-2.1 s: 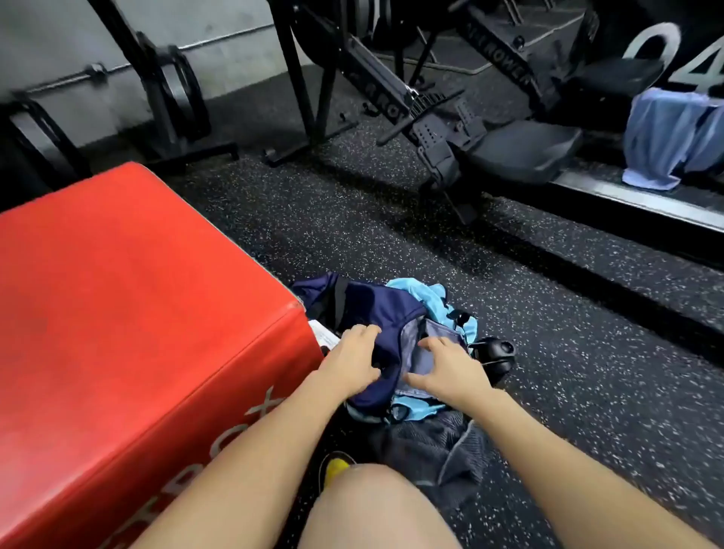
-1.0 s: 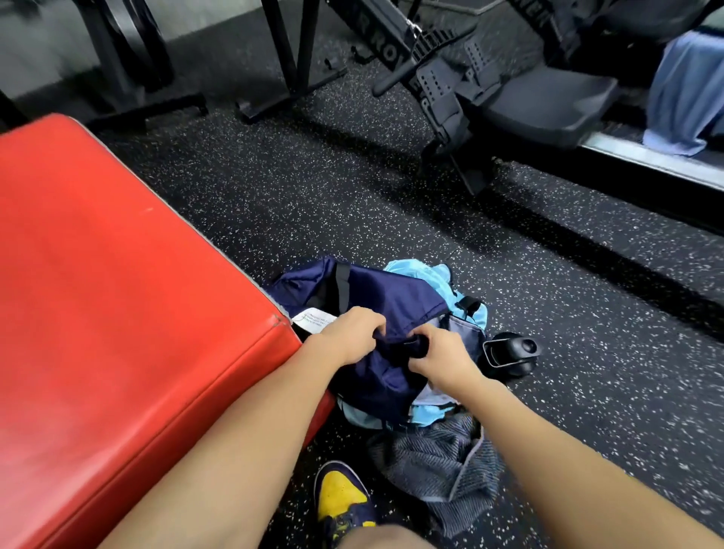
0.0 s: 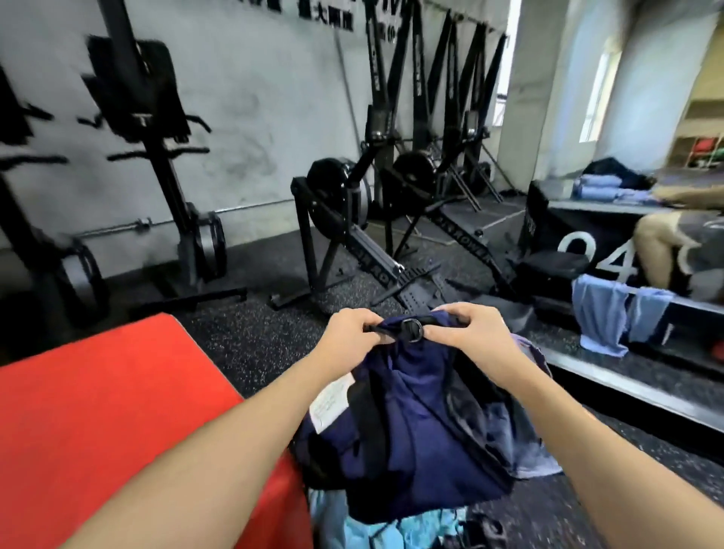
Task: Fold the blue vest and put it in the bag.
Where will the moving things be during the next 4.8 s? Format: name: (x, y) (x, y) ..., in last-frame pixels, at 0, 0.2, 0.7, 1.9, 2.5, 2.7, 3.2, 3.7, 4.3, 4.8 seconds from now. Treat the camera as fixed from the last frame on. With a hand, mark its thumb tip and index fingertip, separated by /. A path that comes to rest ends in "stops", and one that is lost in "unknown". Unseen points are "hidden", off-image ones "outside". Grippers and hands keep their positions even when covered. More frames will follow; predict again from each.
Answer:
navy duffel bag: (413, 419) (411, 366) outside outside outside outside outside outside outside outside
left hand: (387, 342)/(388, 333) (374, 259)/(375, 252) outside outside outside outside outside outside outside outside
right hand: (422, 337)/(427, 324) (421, 251)/(429, 232) outside outside outside outside outside outside outside outside

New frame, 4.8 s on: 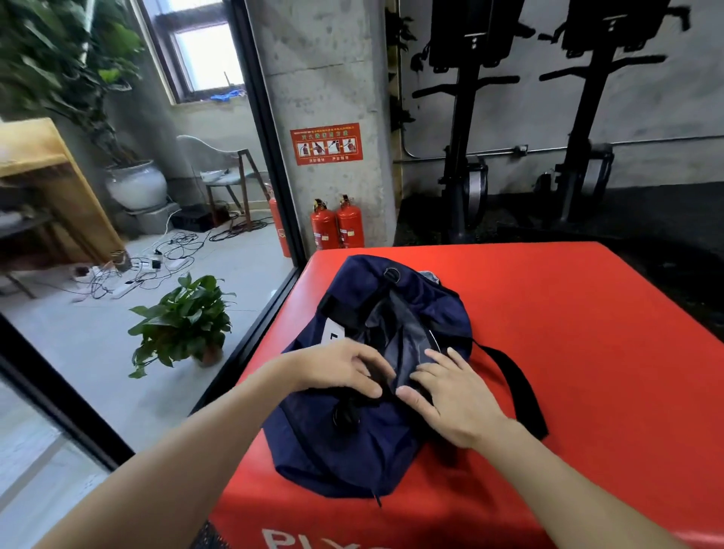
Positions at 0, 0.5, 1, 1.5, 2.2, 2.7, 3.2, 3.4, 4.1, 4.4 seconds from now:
navy duffel bag: (371, 379) (362, 365) (374, 369) (367, 383) (367, 369) (353, 354) (345, 350) (355, 341) stops
left hand: (379, 393)/(391, 382) (199, 347)/(217, 326) (317, 336)/(339, 319) (338, 385)/(320, 327) (341, 354)/(335, 307) (340, 365)/(323, 322) (312, 367)/(304, 324) (345, 374)/(331, 322) outside outside
right hand: (401, 390)/(410, 376) (382, 388)/(398, 388) (366, 380)/(387, 383) (379, 391)/(419, 334) (365, 337)/(385, 299) (345, 370)/(375, 332) (337, 387)/(366, 344) (373, 396)/(398, 352) outside outside

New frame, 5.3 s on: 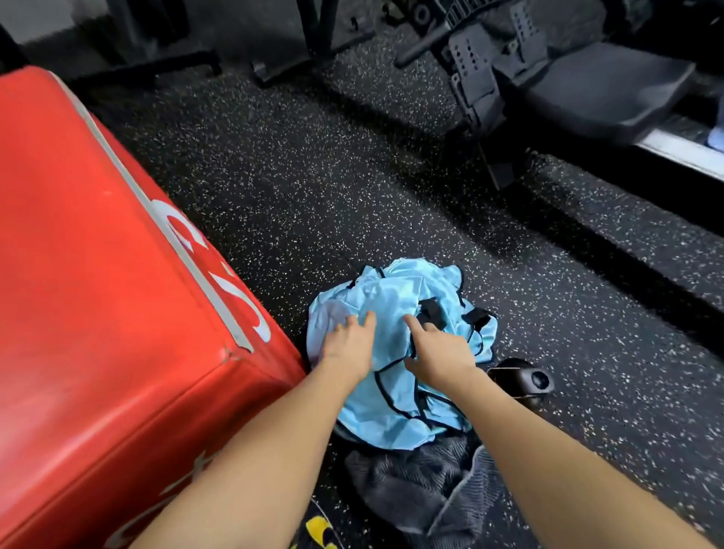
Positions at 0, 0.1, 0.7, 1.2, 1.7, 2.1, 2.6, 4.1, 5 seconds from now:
light blue vest with black trim: (394, 357) (392, 354) (395, 361) (350, 251) hidden hidden outside outside outside
left hand: (367, 362)/(367, 316) (365, 359)/(376, 317) (359, 328)/(380, 321) outside unknown
right hand: (408, 354)/(407, 315) (411, 355)/(402, 314) (419, 318)/(417, 314) outside unknown

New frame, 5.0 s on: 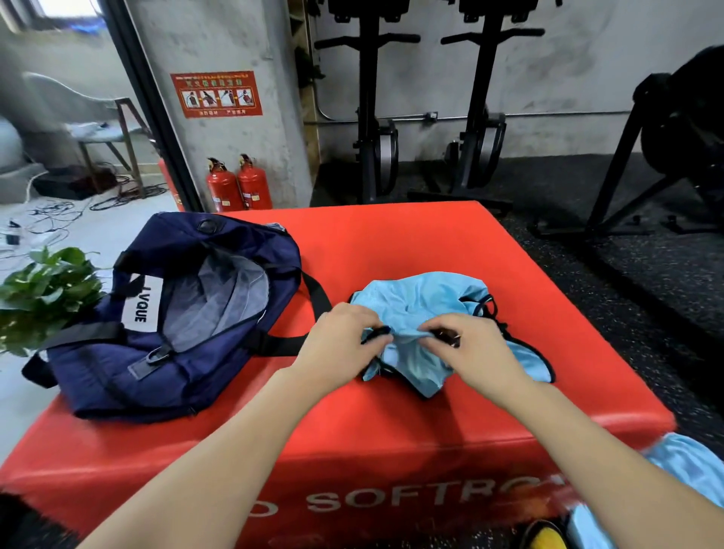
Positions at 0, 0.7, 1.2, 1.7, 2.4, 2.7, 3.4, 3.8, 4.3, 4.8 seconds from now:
light blue vest with black trim: (430, 328) (427, 328) (421, 330) (413, 322) (397, 316) (402, 310) (432, 310) (459, 279) (545, 3) (493, 80)
left hand: (391, 337)/(381, 340) (346, 290)/(344, 275) (405, 265)/(420, 272) (381, 276)/(372, 247) (299, 258)/(299, 232) (298, 260)/(302, 234) (316, 236)/(327, 220) (332, 120)/(354, 110) outside outside
right hand: (423, 343)/(419, 337) (470, 285)/(472, 277) (429, 299)/(415, 286) (448, 301)/(446, 298) (450, 279)/(452, 282) (463, 258)/(465, 252) (525, 257)/(558, 282) (579, 135)/(558, 153) outside outside

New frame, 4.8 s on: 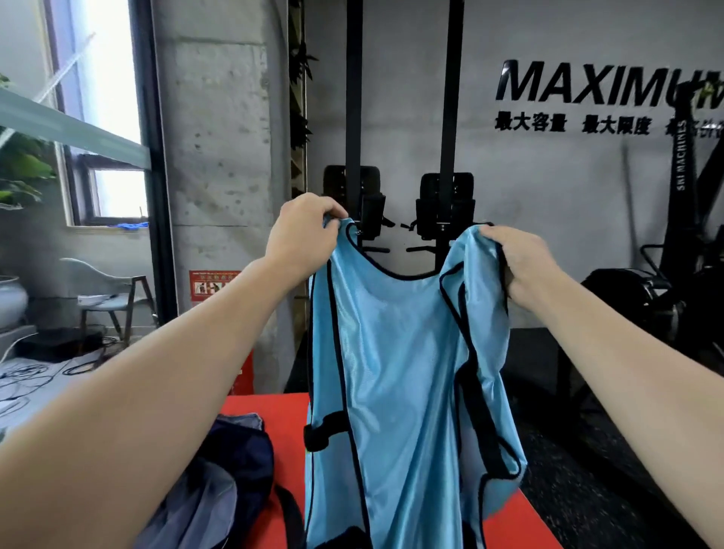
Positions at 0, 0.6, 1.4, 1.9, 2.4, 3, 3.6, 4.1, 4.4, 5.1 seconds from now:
light blue vest with black trim: (407, 396) (403, 544) (398, 537) outside outside outside (388, 543) outside outside (397, 475)
left hand: (330, 216)/(345, 214) (353, 405)/(367, 397) outside (285, 504)/(298, 495) outside outside outside outside outside (300, 373)/(310, 368)
right hand: (471, 232)/(472, 238) (429, 419)/(426, 420) outside outside outside outside outside outside outside (500, 424)/(507, 420)

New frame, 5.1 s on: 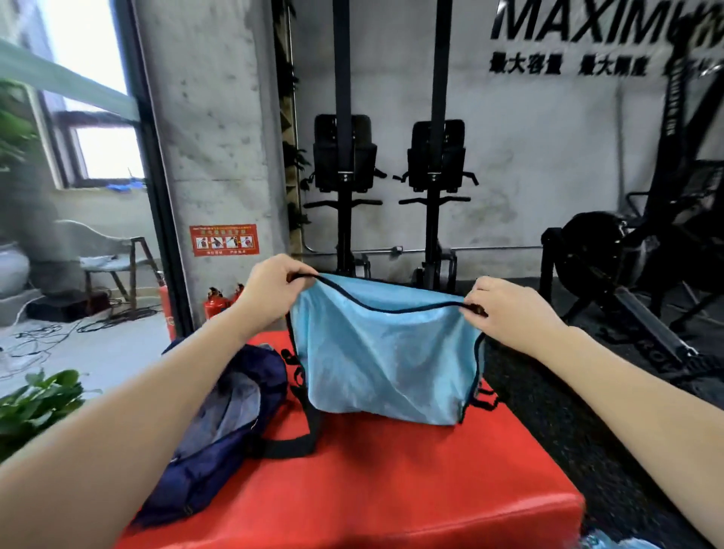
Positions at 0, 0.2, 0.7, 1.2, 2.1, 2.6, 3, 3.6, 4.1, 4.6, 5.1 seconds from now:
light blue vest with black trim: (387, 353) (386, 339) (423, 319) (436, 319) (388, 317) (398, 313) (424, 315) (414, 317) (394, 310) (399, 289) (392, 221)
left hand: (310, 279)/(318, 276) (296, 224)/(306, 221) (288, 159)/(290, 157) (293, 130)/(292, 126) (269, 123)/(277, 111) (275, 100)/(269, 90) (264, 123)/(254, 102) (247, 110)/(236, 108) (232, 135)/(262, 140) (286, 186)/(309, 199) (289, 147)/(316, 142)
right hand: (464, 310)/(470, 309) (487, 273)/(506, 279) (558, 142)/(561, 147) (597, 144)/(620, 148) (581, 200)/(602, 209) (594, 172)/(603, 165) (615, 139)/(615, 134) (622, 149)/(629, 129) (589, 165)/(556, 168) (497, 182)/(476, 184) (499, 148)/(483, 143)

